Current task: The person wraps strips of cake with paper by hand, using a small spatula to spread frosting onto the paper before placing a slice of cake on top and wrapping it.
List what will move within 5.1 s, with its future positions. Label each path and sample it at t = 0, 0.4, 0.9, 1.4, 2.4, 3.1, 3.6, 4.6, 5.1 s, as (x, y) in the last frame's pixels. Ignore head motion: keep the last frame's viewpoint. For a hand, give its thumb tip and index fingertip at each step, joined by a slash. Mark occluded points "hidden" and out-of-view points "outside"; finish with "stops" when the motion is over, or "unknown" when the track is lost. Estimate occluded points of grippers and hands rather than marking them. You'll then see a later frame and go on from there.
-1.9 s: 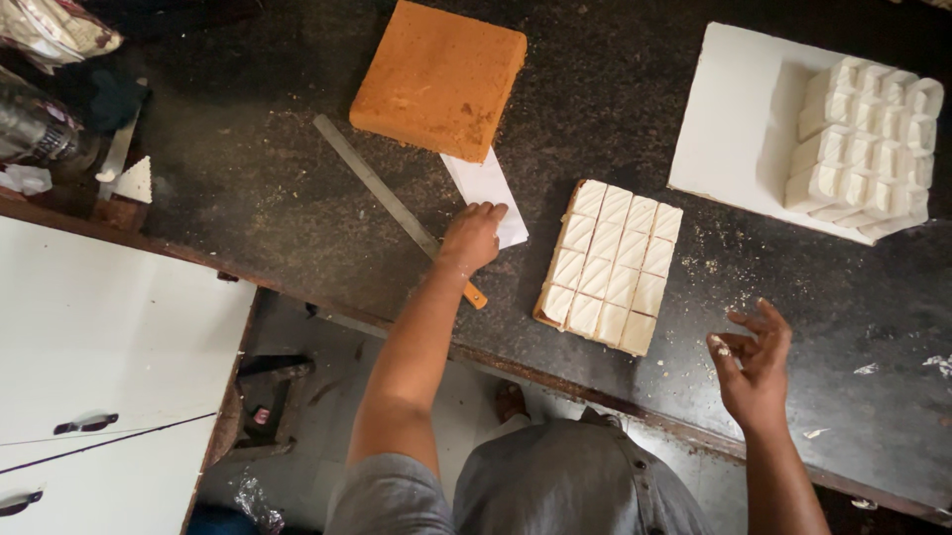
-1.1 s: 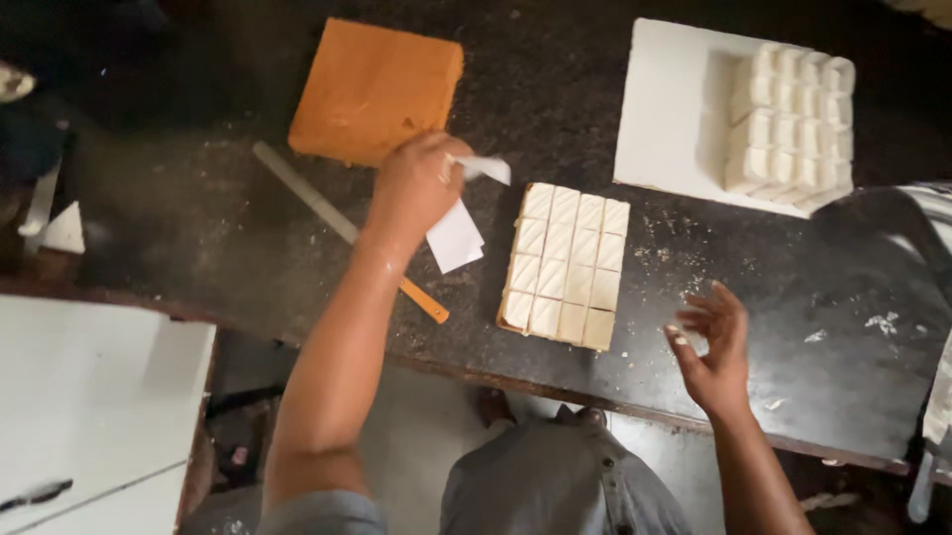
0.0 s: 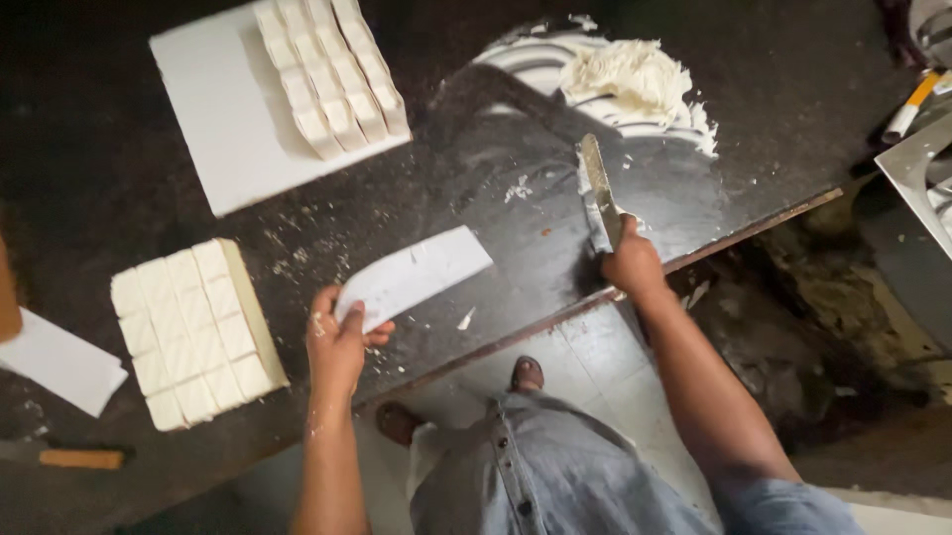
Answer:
white paper strip: (415, 275) (392, 269) (361, 271) (441, 265) (502, 232) (522, 247) (515, 243) (509, 236) (505, 240)
frosting spatula with grey handle: (608, 215) (578, 280) (580, 214) (624, 279) (645, 363) (588, 272) (602, 233) (519, 292) (583, 223)
left hand: (356, 305)/(353, 293) (345, 311)/(340, 298) (315, 325)/(302, 311) (405, 310)/(396, 296) (462, 274)/(456, 261) (473, 284)/(448, 254) (460, 291)/(462, 286) (458, 300)/(460, 283) (453, 301)/(454, 284)
right hand: (614, 258)/(627, 217) (613, 313)/(614, 275) (582, 247)/(586, 243) (626, 326)/(616, 285) (646, 370)/(642, 327) (594, 299)/(588, 266) (600, 254)/(621, 251) (531, 317)/(521, 287) (594, 248)/(587, 224)

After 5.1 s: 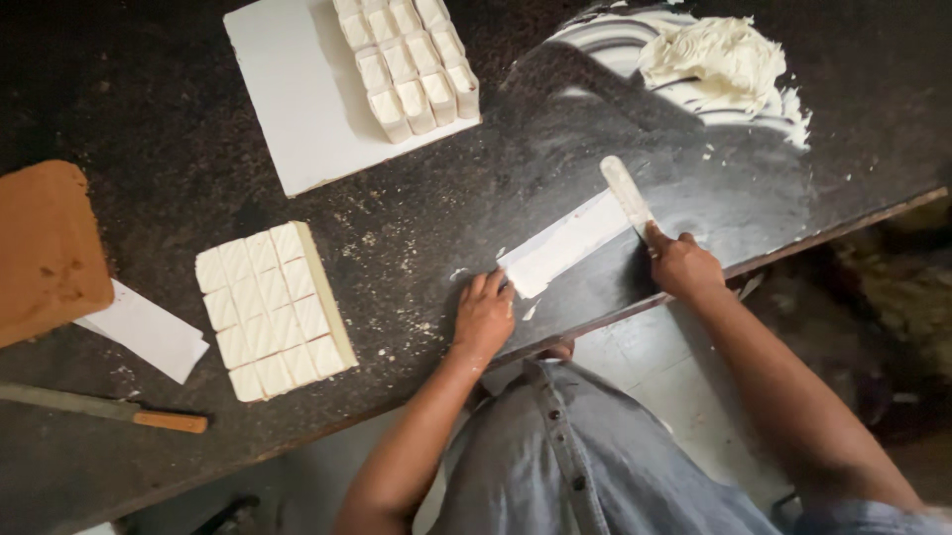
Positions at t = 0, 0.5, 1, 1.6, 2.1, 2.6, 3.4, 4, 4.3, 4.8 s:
frosting spatula with grey handle: (644, 223) (661, 179) (721, 219) stops
frosted cake slice: (327, 355) (327, 355) (339, 363) (482, 300) (650, 198) (648, 196) (622, 212) (598, 229) (572, 243) (571, 244)
left hand: (508, 300)/(509, 283) (492, 324)/(493, 301) (361, 429)/(347, 413) (423, 380)/(430, 372) (513, 254)/(484, 255) (515, 255)/(482, 245) stops
right hand: (656, 251)/(649, 224) (646, 206)/(654, 184) (360, 379)/(336, 324) (495, 309)/(517, 251) (643, 206)/(686, 155) (656, 200)/(681, 172) (624, 225)/(644, 202) (602, 234)/(626, 206) (565, 262)/(606, 213) (584, 251)/(608, 225)

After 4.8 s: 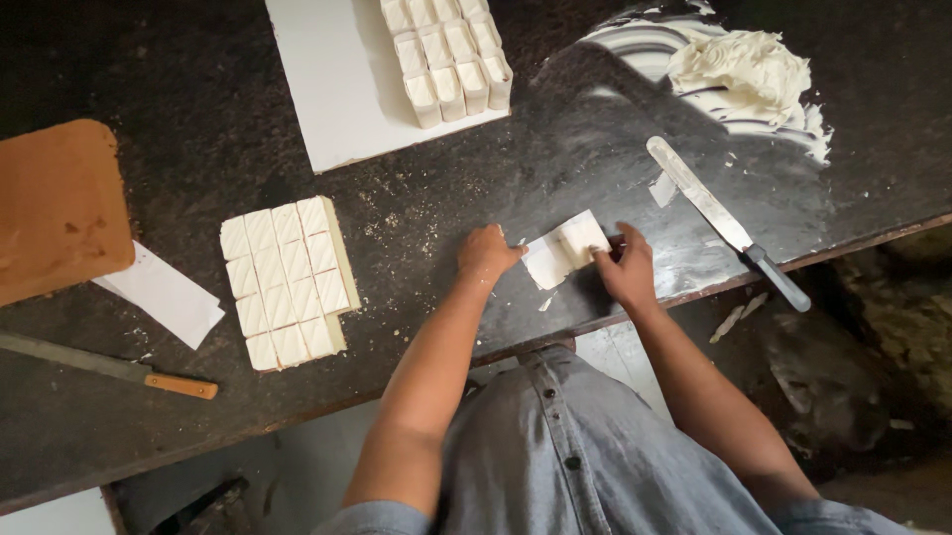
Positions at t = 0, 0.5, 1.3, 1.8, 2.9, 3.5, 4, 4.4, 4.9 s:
white paper strip: (565, 248) (550, 254) (517, 261) (393, 140) (377, 97) stops
frosted cake slice: (583, 241) (556, 251) (518, 262) (387, 138) (373, 89) stops
white paper strip: (164, 293) (164, 293) (164, 293) (164, 293) (164, 293) (164, 293) (164, 293) (164, 293) (182, 284)
left hand: (525, 251)/(498, 240) (523, 251)/(499, 242) (509, 275)/(477, 264) (420, 149)/(360, 138) (482, 207)/(490, 204) (237, 314)/(214, 304) (245, 308)/(231, 280) (231, 292)/(226, 292) (225, 287)/(220, 282)
right hand: (594, 250)/(619, 226) (559, 267)/(589, 232) (527, 295)/(545, 236) (545, 259)/(565, 211) (514, 254)/(522, 191) (454, 318)/(430, 256) (417, 320)/(411, 265) (414, 322)/(412, 266) (402, 329)/(392, 271)

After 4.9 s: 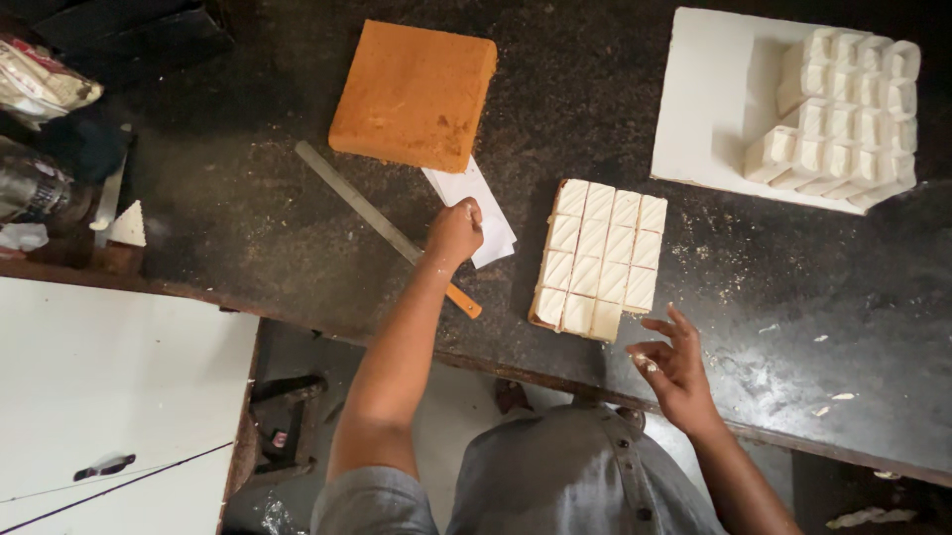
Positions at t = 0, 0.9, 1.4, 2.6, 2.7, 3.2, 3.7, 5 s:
white paper strip: (470, 205) (472, 204) (466, 208) (857, 334) (887, 345) (890, 344) (769, 302) (871, 351)
left hand: (479, 224)/(478, 217) (494, 219)/(480, 225) (486, 198)/(476, 192) (713, 291)/(728, 279) (735, 304)/(749, 290) (734, 306)/(742, 293) (638, 275)/(640, 265) (733, 320)/(733, 306)
right hand: (642, 362)/(670, 307) (582, 343)/(596, 283) (586, 342)/(596, 281) (944, 446)/outside outside outside (882, 520)/(917, 491) outside

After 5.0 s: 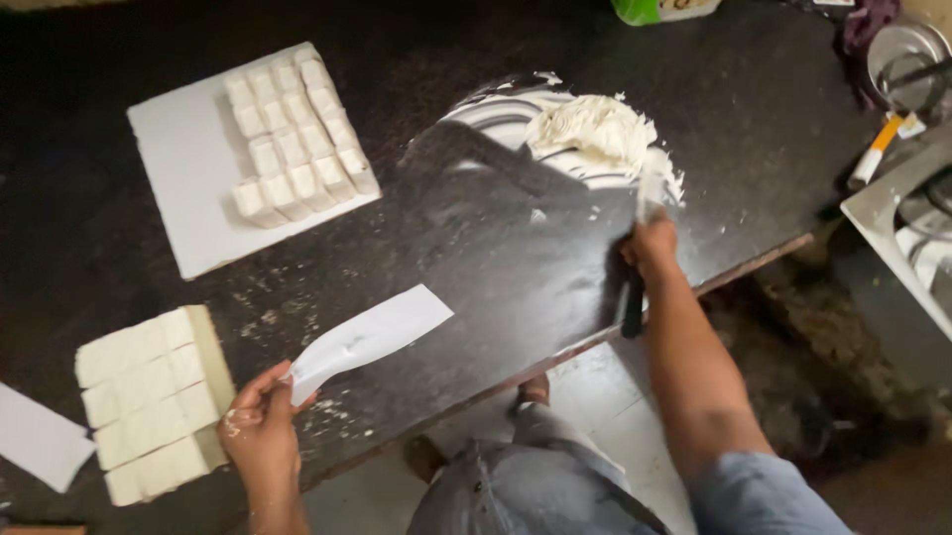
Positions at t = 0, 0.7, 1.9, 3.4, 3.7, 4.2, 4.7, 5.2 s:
frosting spatula with grey handle: (644, 238) (688, 293) (627, 350) (432, 397) (419, 402) (482, 343) (543, 258) (557, 273)
white paper strip: (369, 336) (427, 309) (448, 329) (397, 325) (401, 325) (405, 326) (397, 323) (282, 385)
left hand: (284, 380)/(282, 365) (348, 349)/(350, 335) (397, 349)/(383, 330) (389, 378)/(393, 358) (392, 382)/(395, 363) (396, 379)/(392, 371) (387, 388)/(384, 376) (134, 450)/(106, 452)
right hand: (641, 222)/(648, 211) (673, 308)/(663, 271) (642, 363)/(637, 339) (460, 419)/(453, 385) (444, 423)/(441, 390) (500, 361)/(497, 334) (554, 265)/(557, 248) (393, 293)/(392, 286)

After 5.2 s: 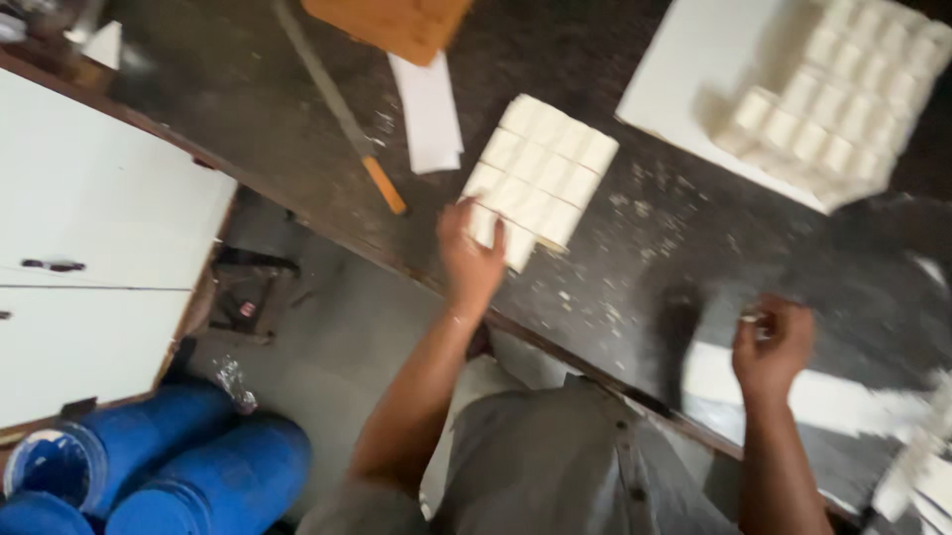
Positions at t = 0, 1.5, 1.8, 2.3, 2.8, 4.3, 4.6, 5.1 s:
white paper strip: (796, 395) (796, 395) (817, 400) (838, 420) (823, 411) (761, 390) (764, 394) (721, 372)
frosted cake slice: (558, 223) (779, 360) (901, 432) (880, 434) (862, 426) (755, 390) (735, 386) (690, 368)
left hand: (505, 222)/(489, 203) (602, 303)/(612, 282) (671, 337)/(671, 309) (667, 340)/(665, 314) (671, 340)/(668, 313) (670, 339)/(671, 313) (659, 322)/(667, 311) (638, 334)/(626, 301)
right hand: (754, 315)/(762, 310) (753, 367)/(844, 364) (856, 429)/outside (866, 435)/(907, 437) (816, 424)/(873, 427) (709, 390)/(762, 399) (697, 396)/(757, 392) (641, 392)/(715, 347)

